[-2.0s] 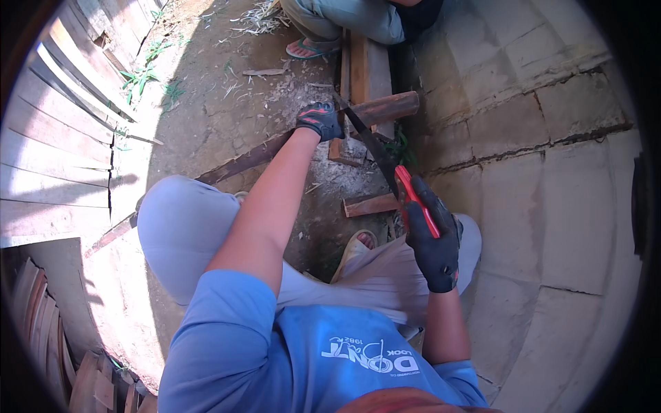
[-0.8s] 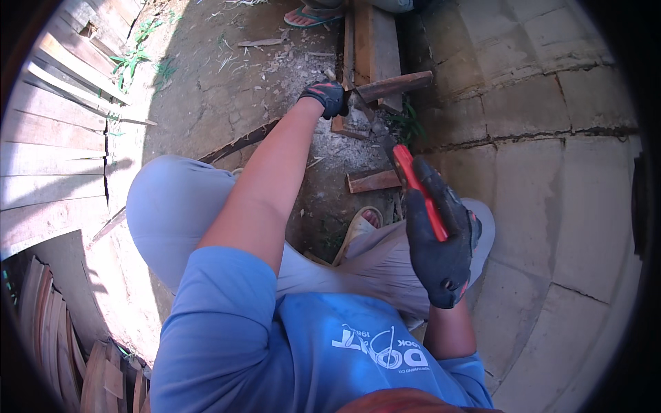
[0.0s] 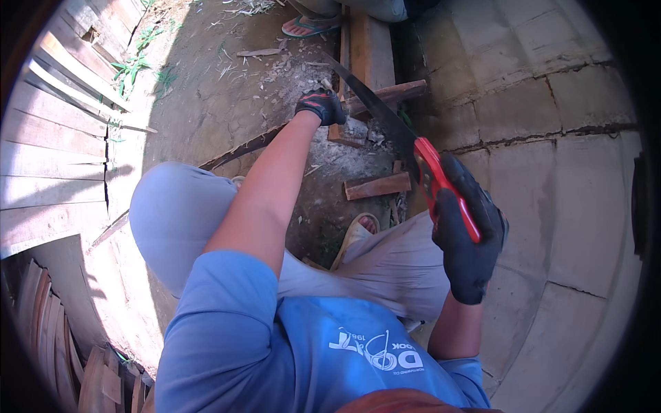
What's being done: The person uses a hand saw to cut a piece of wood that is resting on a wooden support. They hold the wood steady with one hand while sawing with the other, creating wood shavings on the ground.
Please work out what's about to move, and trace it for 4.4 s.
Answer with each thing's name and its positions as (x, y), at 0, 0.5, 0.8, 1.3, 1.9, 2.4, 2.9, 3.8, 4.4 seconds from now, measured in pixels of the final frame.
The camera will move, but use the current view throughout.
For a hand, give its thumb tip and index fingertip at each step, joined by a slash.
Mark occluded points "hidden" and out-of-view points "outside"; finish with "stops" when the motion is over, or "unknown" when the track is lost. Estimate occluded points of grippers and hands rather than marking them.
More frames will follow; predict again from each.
hand saw with red handle: (403, 139) (342, 79) (341, 81) (349, 92) (412, 192) (451, 190) (427, 158) (326, 64) (356, 91)
long tapered wooden plank: (260, 140) (256, 143) (255, 145) (257, 142) (261, 139) (256, 141) (255, 128) (244, 141) (251, 136)
left hand: (340, 116)/(330, 105) (345, 114)/(339, 107) (346, 116)/(340, 110) (342, 114)/(335, 105) (340, 119)/(329, 102) (331, 118)/(326, 98) (325, 101)/(318, 89) (328, 102)/(326, 97) (329, 99)/(325, 94)
right hand: (447, 198)/(453, 165) (361, 84)/(363, 73) (358, 89)/(363, 78) (369, 109)/(370, 93) (441, 244)/(442, 223) (483, 251)/(489, 224) (454, 227)/(468, 190) (346, 68)/(348, 61) (386, 108)/(380, 98)

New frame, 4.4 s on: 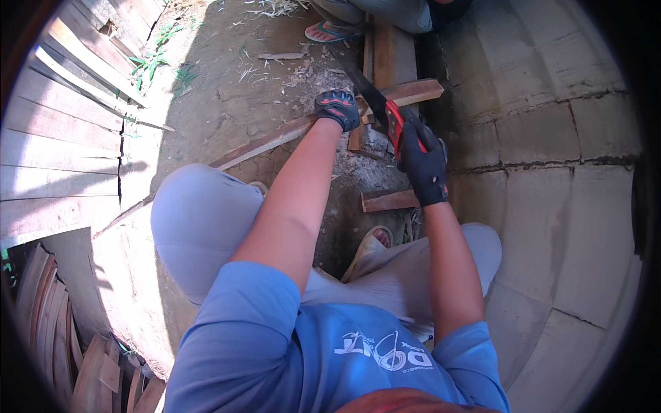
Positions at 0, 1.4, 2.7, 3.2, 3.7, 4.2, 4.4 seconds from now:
hand saw with red handle: (379, 105) (347, 72) (410, 163) (461, 206) (445, 97) (415, 79) (406, 84)
right hand: (408, 125)/(403, 113) (366, 77)/(376, 67) (434, 203)/(433, 181) (481, 277)/(498, 250) (488, 120)/(486, 99) (434, 91)/(433, 78) (426, 90)/(426, 78)

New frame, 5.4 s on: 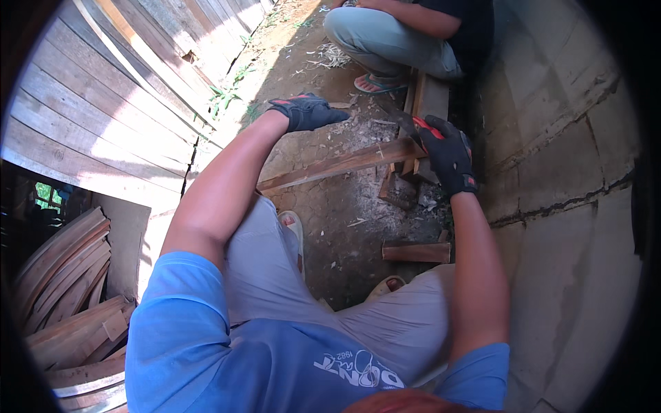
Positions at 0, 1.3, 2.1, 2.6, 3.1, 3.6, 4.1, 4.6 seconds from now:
hand saw with red handle: (407, 124) (379, 144) (376, 142) (372, 129) (375, 139) (399, 198) (379, 169) (374, 123)
long tapered wooden plank: (305, 174) (316, 159) (220, 204) (303, 170) (305, 172) (302, 174) (302, 174) (308, 180)
left hand: (350, 118)/(325, 122) (354, 175)/(350, 161) (365, 172)/(358, 159) (359, 180)/(356, 165) (371, 171)/(368, 163) (370, 169)/(369, 161) (370, 166)/(368, 157) (390, 160)/(389, 147)
right hand: (423, 132)/(428, 122) (399, 168)/(402, 149) (394, 152)/(397, 132) (382, 153)/(388, 135) (387, 161)/(395, 147) (418, 245)/(433, 223) (399, 199)/(409, 174) (381, 133)/(390, 125)

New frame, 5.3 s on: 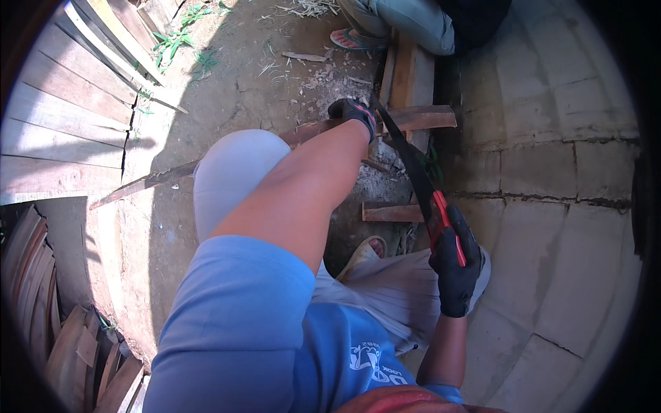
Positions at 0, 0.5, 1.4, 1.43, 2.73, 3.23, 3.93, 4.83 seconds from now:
hand saw with red handle: (421, 186) (420, 169) (385, 102) (384, 101) (439, 208) (434, 208) (435, 210) (390, 113)
right hand: (449, 230)/(452, 209) (449, 204)/(451, 183) (398, 121)/(400, 111) (396, 122)/(398, 111) (461, 258)/(464, 240) (457, 257)/(459, 238) (459, 258)/(463, 237) (411, 127)/(410, 118)

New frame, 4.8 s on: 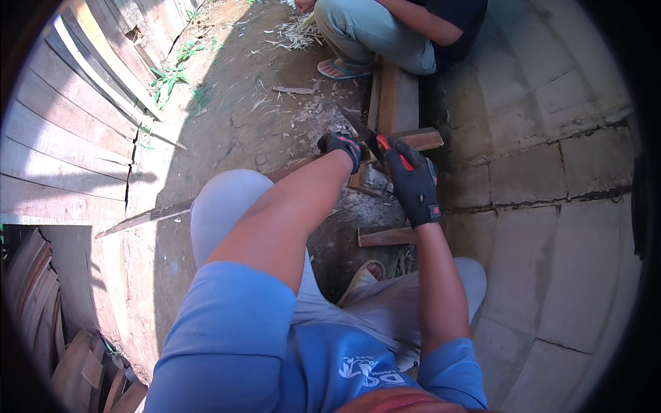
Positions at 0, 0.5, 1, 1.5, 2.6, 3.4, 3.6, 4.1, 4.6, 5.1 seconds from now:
hand saw with red handle: (372, 140) (359, 118) (385, 173) (410, 223) (366, 128) (407, 222) (413, 230) (411, 202) (387, 150) (386, 147)
long tapered wooden plank: (281, 171) (283, 179) (284, 173) (284, 174) (281, 177) (281, 173) (276, 174) (273, 174) (269, 173) (263, 167)
left hand: (351, 164)/(346, 153) (358, 157)/(360, 143) (351, 163)/(347, 149) (349, 158)/(346, 151) (358, 160)/(356, 154) (350, 161)/(346, 153) (348, 161)/(346, 152) (350, 161)/(347, 152) (346, 157)/(342, 148) (347, 165)/(340, 147)
right hand: (393, 153)/(393, 143) (367, 126)/(370, 117) (409, 203)/(410, 185) (434, 270)/(437, 248) (374, 145)/(377, 132) (427, 274)/(433, 253) (433, 280)/(437, 260) (438, 239)/(438, 219) (408, 164)/(406, 152) (376, 176)/(377, 159)

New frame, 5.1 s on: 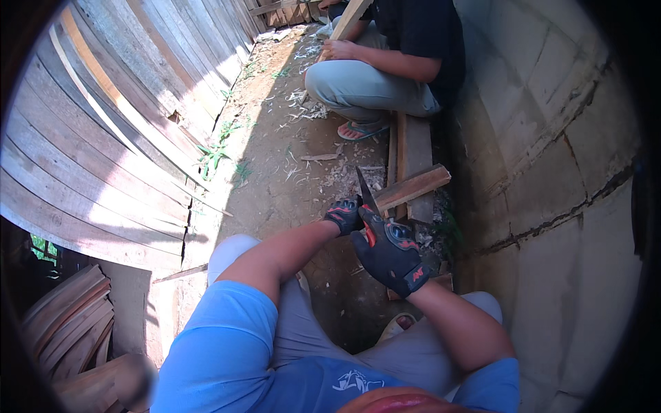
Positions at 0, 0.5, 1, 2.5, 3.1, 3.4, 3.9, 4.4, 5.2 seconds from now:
hand saw with red handle: (368, 202) (364, 201) (379, 208) (382, 212) (383, 199) (381, 198) (366, 198) (371, 185) (374, 187)
long tapered wooden plank: (289, 231) (370, 197) (393, 194) (384, 194) (398, 190) (369, 207) (368, 206) (372, 207) (327, 222)
left hand: (366, 222)/(359, 206) (357, 223)/(352, 211) (375, 217)/(367, 204) (373, 218)/(367, 203) (367, 217)/(363, 205) (372, 217)/(365, 204) (371, 216)/(365, 204) (373, 219)/(369, 207) (379, 223)/(373, 206)
right hand: (357, 232)/(364, 215) (360, 235)/(367, 210) (379, 225)/(384, 202) (383, 220)/(385, 202) (388, 216)/(389, 199) (395, 210)/(398, 195) (370, 218)/(373, 196) (379, 198)/(381, 184) (387, 211)/(389, 197)

